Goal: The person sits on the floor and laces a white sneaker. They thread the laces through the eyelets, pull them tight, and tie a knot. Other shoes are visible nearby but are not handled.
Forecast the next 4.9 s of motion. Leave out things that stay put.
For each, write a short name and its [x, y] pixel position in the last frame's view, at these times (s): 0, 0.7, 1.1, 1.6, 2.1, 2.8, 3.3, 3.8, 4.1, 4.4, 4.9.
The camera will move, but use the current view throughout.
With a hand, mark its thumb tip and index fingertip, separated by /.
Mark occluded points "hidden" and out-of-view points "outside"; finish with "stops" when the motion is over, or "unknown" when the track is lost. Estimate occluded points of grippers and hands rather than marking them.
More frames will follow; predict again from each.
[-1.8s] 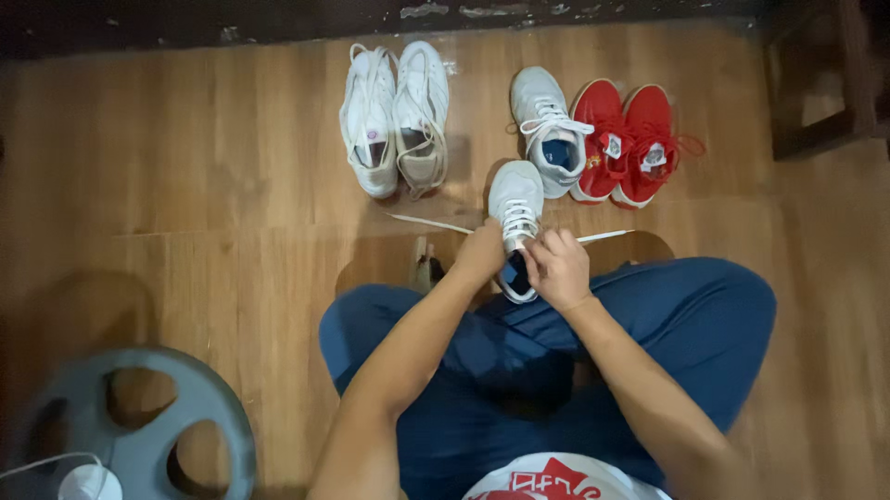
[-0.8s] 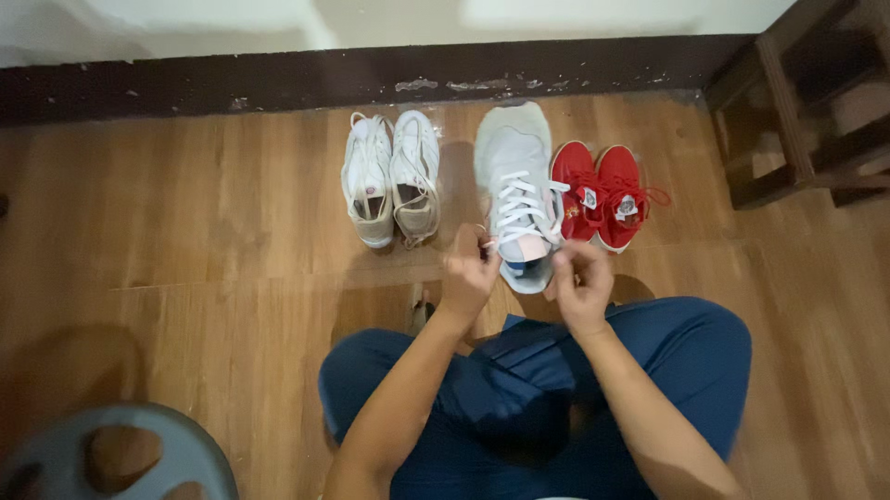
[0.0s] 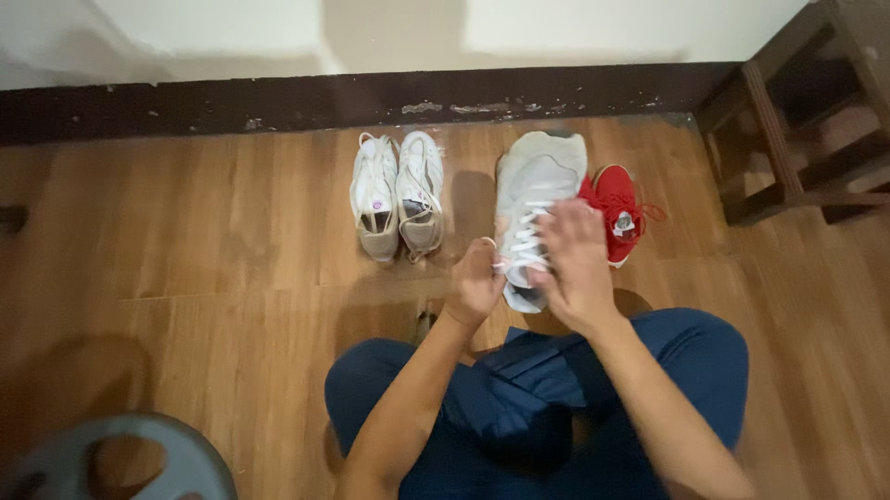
white and grey sneaker with white laces: [535, 219] [535, 229] [539, 235] [547, 236] [542, 235] [532, 227] [526, 217] [535, 212] [555, 209] stops
left hand: [501, 263]/[494, 254] [519, 270]/[508, 254] [520, 279]/[512, 267] [519, 279]/[505, 273] [515, 277]/[505, 272] [501, 268]/[493, 264] [501, 260]/[486, 258] [507, 261]/[495, 253] [538, 281]/[528, 267] [514, 263]/[511, 257] [513, 279]/[521, 277]
right hand: [531, 269]/[540, 219] [544, 220]/[546, 208] [546, 222]/[552, 218] [556, 210]/[597, 161] [558, 202]/[592, 156] [530, 266]/[521, 223] [563, 269]/[570, 226] [558, 268]/[568, 237] [565, 266]/[578, 235] [561, 265]/[574, 235] [557, 268]/[569, 232]

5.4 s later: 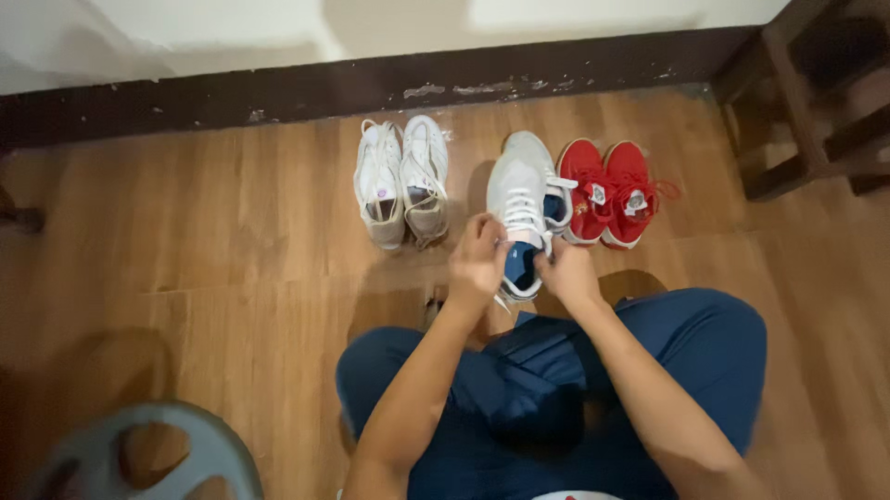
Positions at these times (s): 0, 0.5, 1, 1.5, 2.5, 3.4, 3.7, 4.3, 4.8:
white and grey sneaker with white laces: [520, 212] [497, 250] [498, 260] [497, 259] [493, 269] [498, 269] [497, 268] [495, 287] [510, 297]
left hand: [510, 245]/[501, 238] [490, 274]/[487, 263] [454, 262]/[441, 269] [420, 234]/[416, 242] [518, 226]/[522, 212] [506, 267]/[502, 231] [493, 251]/[490, 231] [495, 256]/[492, 244] [514, 233]/[509, 210]
right hand: [540, 257]/[552, 252] [520, 278]/[522, 264] [551, 267]/[556, 268] [612, 239]/[613, 249] [541, 234]/[535, 229] [549, 215]/[543, 210] [561, 211]/[557, 203] [543, 216]/[536, 215] [540, 218]/[531, 216]

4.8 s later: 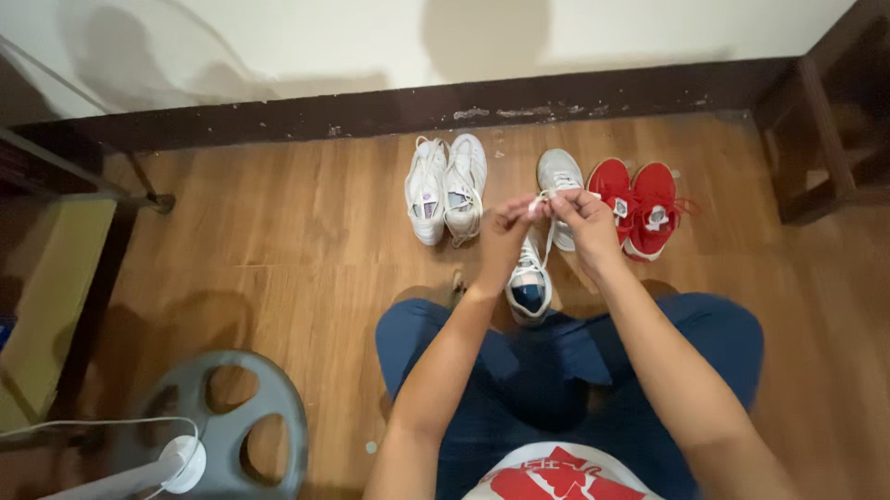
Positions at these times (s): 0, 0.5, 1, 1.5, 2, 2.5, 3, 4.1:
left hand: [534, 212]/[533, 193] [532, 200]/[528, 186] [534, 218]/[533, 200] [540, 226]/[535, 221] [410, 265]/[400, 265] [475, 256]/[472, 253] [499, 253]/[492, 255] [522, 253]/[520, 229]
right hand: [556, 200]/[550, 198] [546, 198]/[544, 197] [548, 206]/[549, 204] [550, 220]/[547, 226] [648, 235]/[657, 234] [581, 245]/[578, 232] [562, 274]/[563, 274] [538, 261]/[537, 255]

